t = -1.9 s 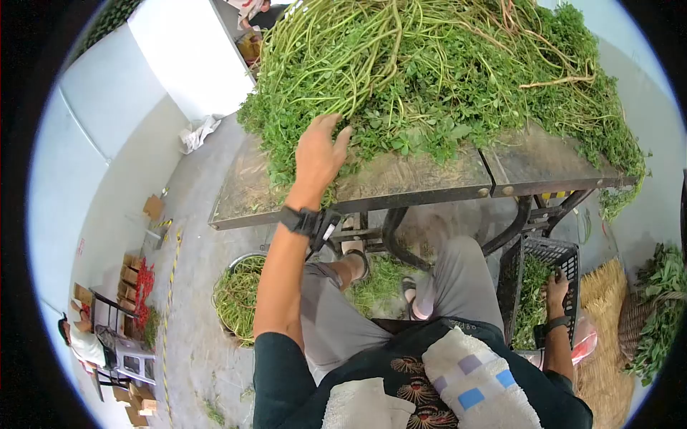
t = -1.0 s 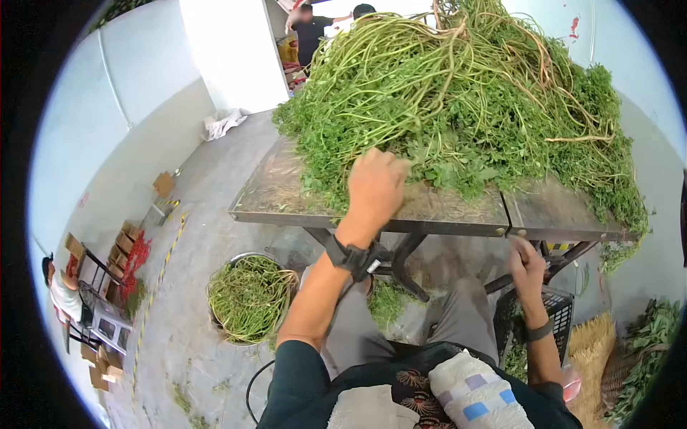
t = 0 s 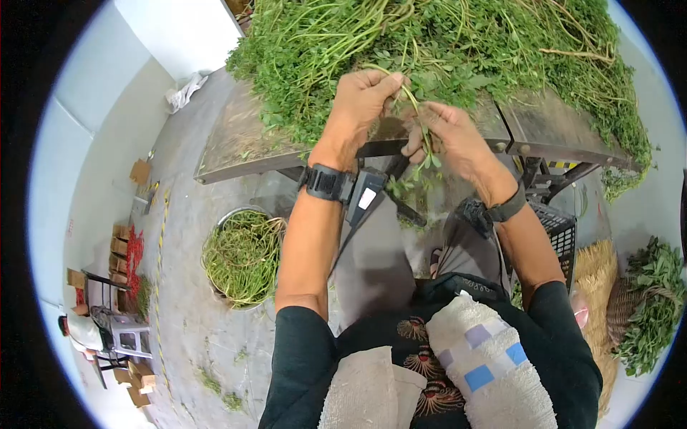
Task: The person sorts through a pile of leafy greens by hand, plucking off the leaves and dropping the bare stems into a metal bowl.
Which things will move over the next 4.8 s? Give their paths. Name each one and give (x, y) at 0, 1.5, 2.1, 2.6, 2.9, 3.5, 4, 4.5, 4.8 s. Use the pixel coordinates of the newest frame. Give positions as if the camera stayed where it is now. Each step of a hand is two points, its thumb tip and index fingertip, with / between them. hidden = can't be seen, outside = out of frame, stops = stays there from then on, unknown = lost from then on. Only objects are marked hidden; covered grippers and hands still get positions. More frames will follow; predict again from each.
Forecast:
short leafy green stem: (416, 109) (386, 130) hidden hidden hidden hidden hidden hidden hidden
branched leafy plant with root: hidden hidden hidden hidden hidden hidden outside (396, 6) (376, 64)
left hand: (402, 75)/(408, 85) (373, 73)/(382, 94) (286, 109)/(292, 124) (218, 194)/(213, 189) (284, 136)/(280, 128) outside outside (435, 42)/(424, 38) (423, 105)/(414, 100)
right hand: (418, 110)/(402, 119) (471, 96)/(461, 101) (443, 81)/(450, 81) (450, 75)/(454, 63) (487, 91)/(488, 72) (488, 102)/(489, 79) (486, 103)/(487, 84) (487, 100)/(488, 82) (498, 96)/(503, 67)

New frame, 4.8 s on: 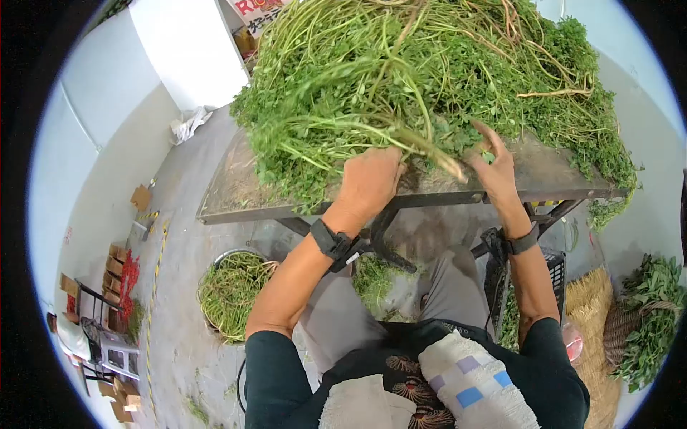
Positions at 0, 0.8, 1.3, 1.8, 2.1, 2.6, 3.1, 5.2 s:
branched leafy plant with root: (360, 129) (360, 150) (380, 158) (382, 156) (347, 161) (330, 162) (240, 175) hidden
left hand: (400, 165)/(392, 161) (382, 76)/(373, 76) (360, 35)/(368, 42) (328, 105)/(327, 103) (394, 170)/(405, 177) (367, 185)/(372, 181) (213, 207)/(226, 203) unknown
right hand: (469, 152)/(475, 123) (422, 189)/(426, 151) (422, 204)/(426, 167) (456, 185)/(457, 179) (405, 217)/(406, 202) (380, 53)/(396, 44) (460, 26)/(455, 26) unknown

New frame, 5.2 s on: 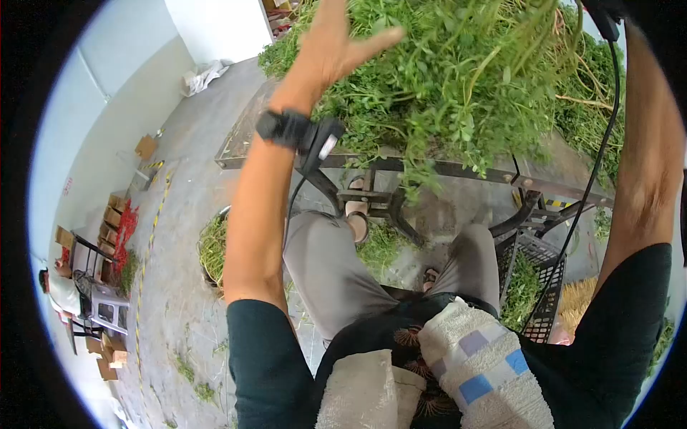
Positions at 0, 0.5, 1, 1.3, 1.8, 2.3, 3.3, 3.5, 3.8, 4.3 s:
large tangled bunch of greens: hidden (432, 77) (433, 84) (429, 60) (459, 66) (459, 66) (459, 66) (472, 64) (496, 72) (476, 64)
long curved green stem: hidden hidden (390, 119) (340, 94) (336, 99) (351, 107) (242, 65) (271, 86) (363, 71) (379, 108)

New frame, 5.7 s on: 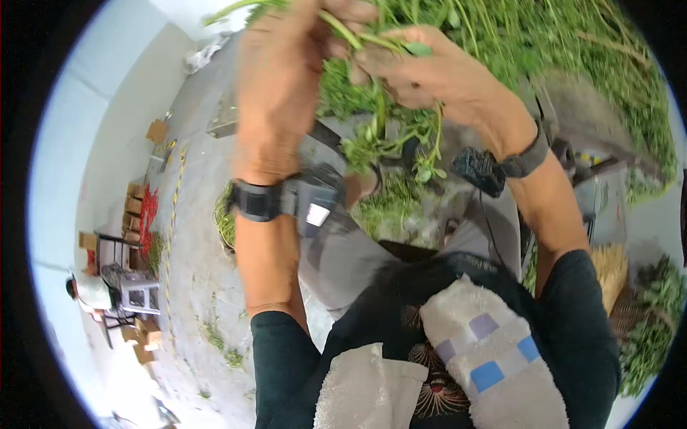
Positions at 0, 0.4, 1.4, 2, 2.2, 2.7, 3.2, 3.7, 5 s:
long curved green stem: (338, 27) (299, 2) (352, 90) (349, 116) (331, 100) (196, 208) hidden hidden hidden
handful of leafy sprigs: (429, 134) (453, 132) (420, 213) (426, 239) (423, 227) (435, 220) (441, 224) (439, 226) (410, 165)
left hand: outside/(351, 10) outside/(351, 3) (331, 68)/(346, 80) (315, 102)/(349, 107) (370, 118)/(384, 132) (237, 142)/(209, 139) (293, 102)/(271, 109) (287, 114)/(286, 112) (261, 39)/(241, 48)
right hand: (358, 64)/(362, 82) (394, 70)/(406, 79) (409, 137)/(386, 145) (410, 179)/(407, 190) (405, 189)/(405, 197) (442, 159)/(445, 179) (442, 176)/(448, 195) (439, 178)/(445, 196) (415, 103)/(412, 112)

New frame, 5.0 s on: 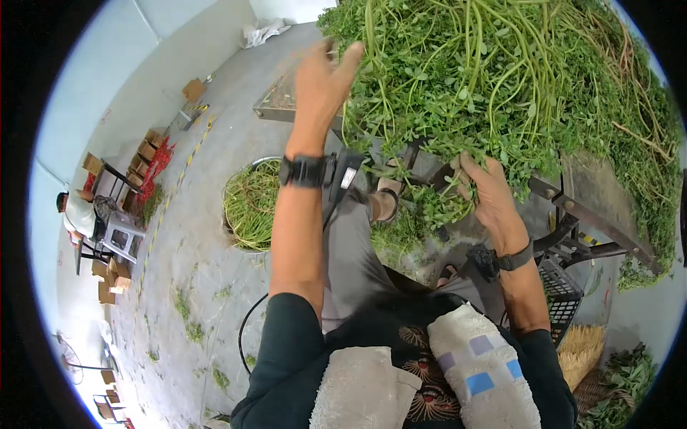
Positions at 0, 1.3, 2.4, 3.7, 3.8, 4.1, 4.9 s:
handful of leafy sprigs: (442, 204) (560, 127) (510, 128) hidden hidden hidden hidden
long multi-stemmed leafy plant: (376, 75) (430, 52) (429, 47) (410, 12) (411, 17) (421, 45) (414, 56)
left hand: (353, 44)/(327, 44) (437, 56)/(444, 64) (434, 51)/(444, 67) (432, 58)/(422, 76) (429, 55)/(420, 73) (432, 58)/(424, 75) (432, 47)/(435, 68)
right hand: (464, 151)/(458, 158) (538, 80)/(543, 92) (491, 71)/(487, 84) (409, 34)/(418, 35) (415, 34)/(422, 38) (427, 25)/(430, 31) (447, 72)/(455, 76)

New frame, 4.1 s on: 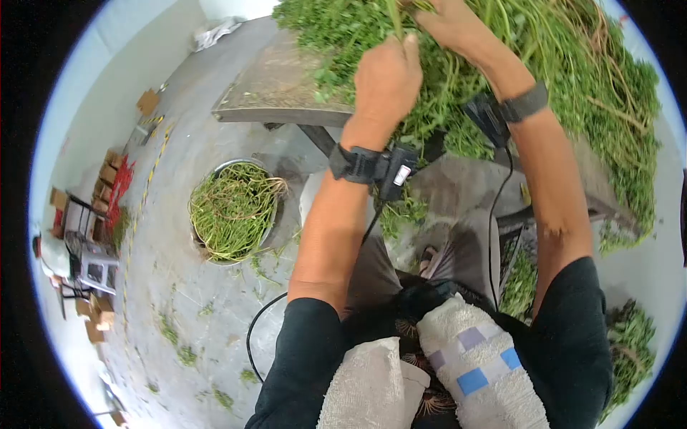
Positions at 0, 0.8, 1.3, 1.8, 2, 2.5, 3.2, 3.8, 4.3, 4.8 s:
handful of leafy sprigs: hidden hidden (512, 199) (480, 180) (479, 173) (489, 181) (480, 162) (511, 238) (486, 187) (525, 226)
long multi-stemmed leafy plant: (399, 27) (397, 39) (387, 59) (405, 57) (422, 60) (421, 61) (423, 61) (403, 56) (418, 64) (415, 74)
left hand: (414, 41)/(403, 58) (416, 29)/(416, 50) (378, 26)/(403, 43) (401, 24)/(422, 43) (446, 40)/(453, 57) (436, 39)/(444, 55) (440, 45)/(451, 60) (398, 38)/(416, 52) (412, 40)/(427, 55) (399, 34)/(416, 45)
right hand: (409, 5)/(411, 11) (433, 55)/(440, 59) (487, 115)/(477, 115) (470, 120)/(459, 115) (471, 108)/(465, 110) (479, 121)/(481, 113) (486, 106)/(486, 92) (509, 204)/(503, 199) (475, 146)/(484, 142) (537, 177)/(526, 179)

